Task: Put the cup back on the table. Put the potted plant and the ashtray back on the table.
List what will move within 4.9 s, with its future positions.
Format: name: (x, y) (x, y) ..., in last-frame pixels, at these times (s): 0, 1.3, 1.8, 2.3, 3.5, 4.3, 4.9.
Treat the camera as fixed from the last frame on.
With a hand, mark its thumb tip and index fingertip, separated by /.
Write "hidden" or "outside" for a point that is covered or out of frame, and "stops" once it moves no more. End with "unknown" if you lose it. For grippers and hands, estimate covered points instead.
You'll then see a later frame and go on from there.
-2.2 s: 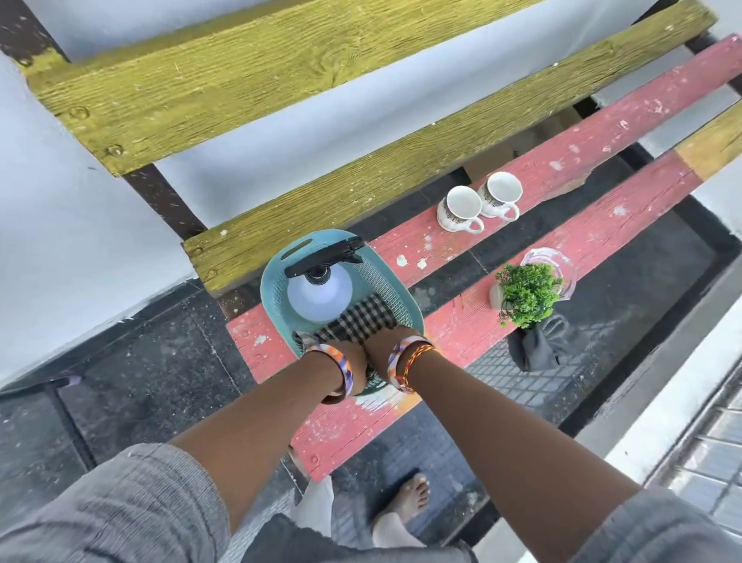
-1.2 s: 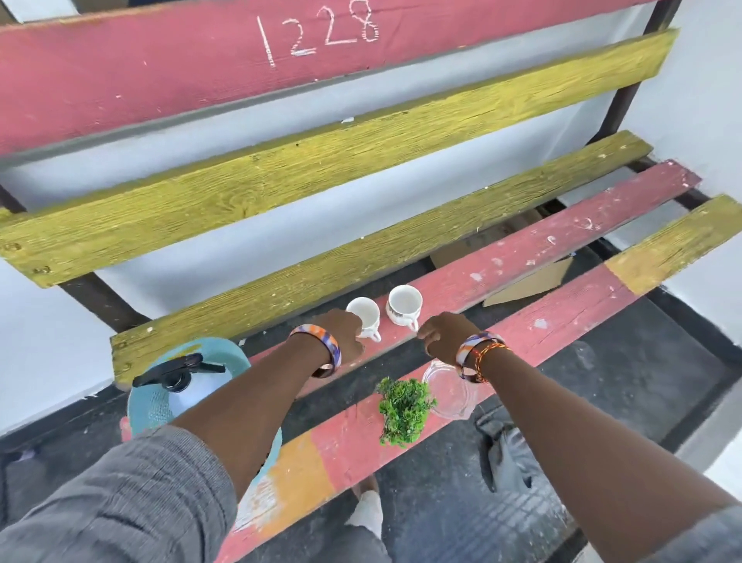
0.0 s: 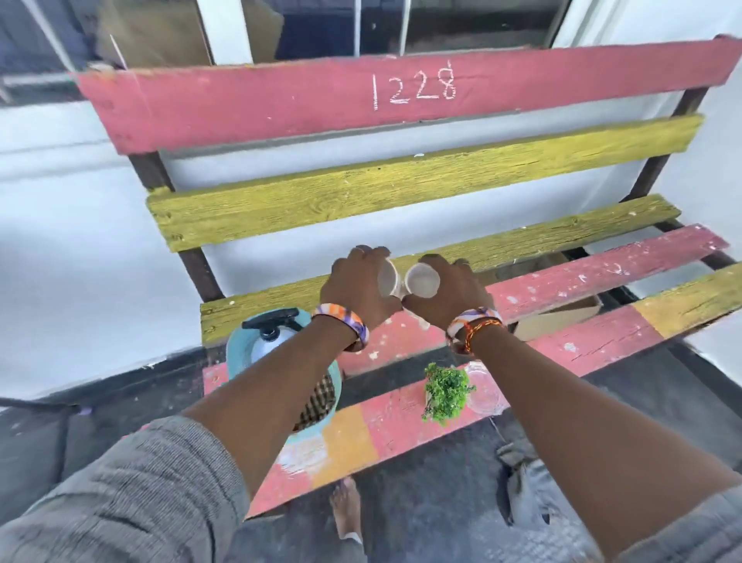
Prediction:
white teacup: (386, 279) hidden hidden outside hidden hidden hidden
white teacup: (422, 281) hidden outside outside hidden hidden hidden
right hand: (400, 299)/(418, 262) outside outside outside outside outside outside

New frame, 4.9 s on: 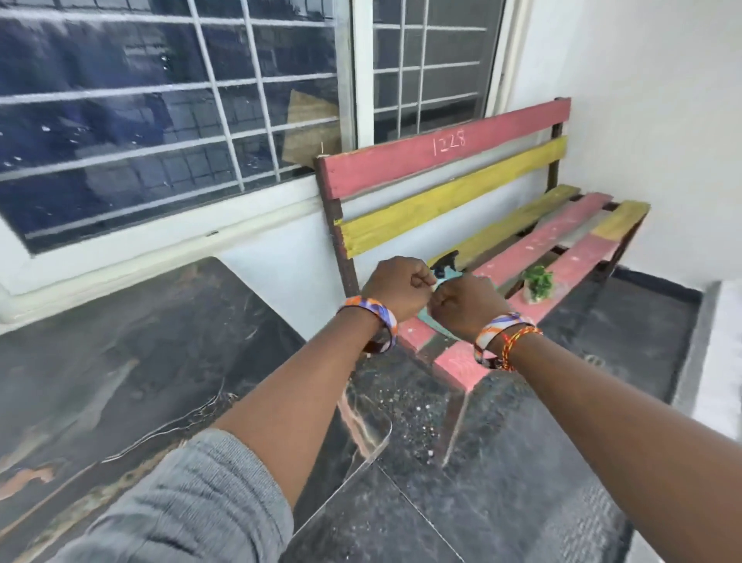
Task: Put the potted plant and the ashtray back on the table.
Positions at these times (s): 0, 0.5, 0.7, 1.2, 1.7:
left hand: (421, 286)/(431, 281) (520, 234)/(525, 233) (547, 233)/(554, 232) (572, 255)/(556, 237) (544, 300)/(515, 271)
right hand: (433, 300)/(436, 317) (533, 249)/(523, 256) (560, 250)/(554, 257) (607, 248)/(606, 255) (585, 284)/(586, 287)

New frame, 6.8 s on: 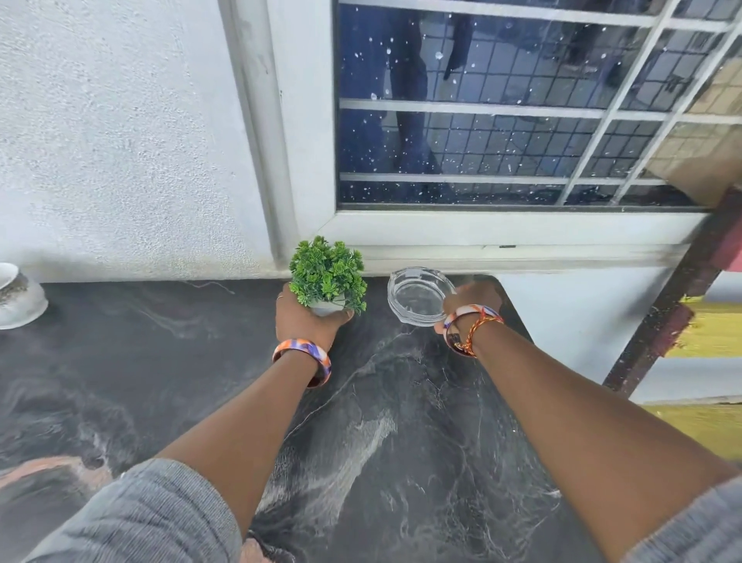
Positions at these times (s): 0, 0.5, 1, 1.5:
left hand: (354, 309)/(317, 286) (369, 304)/(325, 284) (353, 305)/(302, 273) (351, 301)/(304, 269)
right hand: (432, 308)/(444, 310) (437, 296)/(446, 299) (407, 311)/(417, 293) (407, 308)/(415, 294)

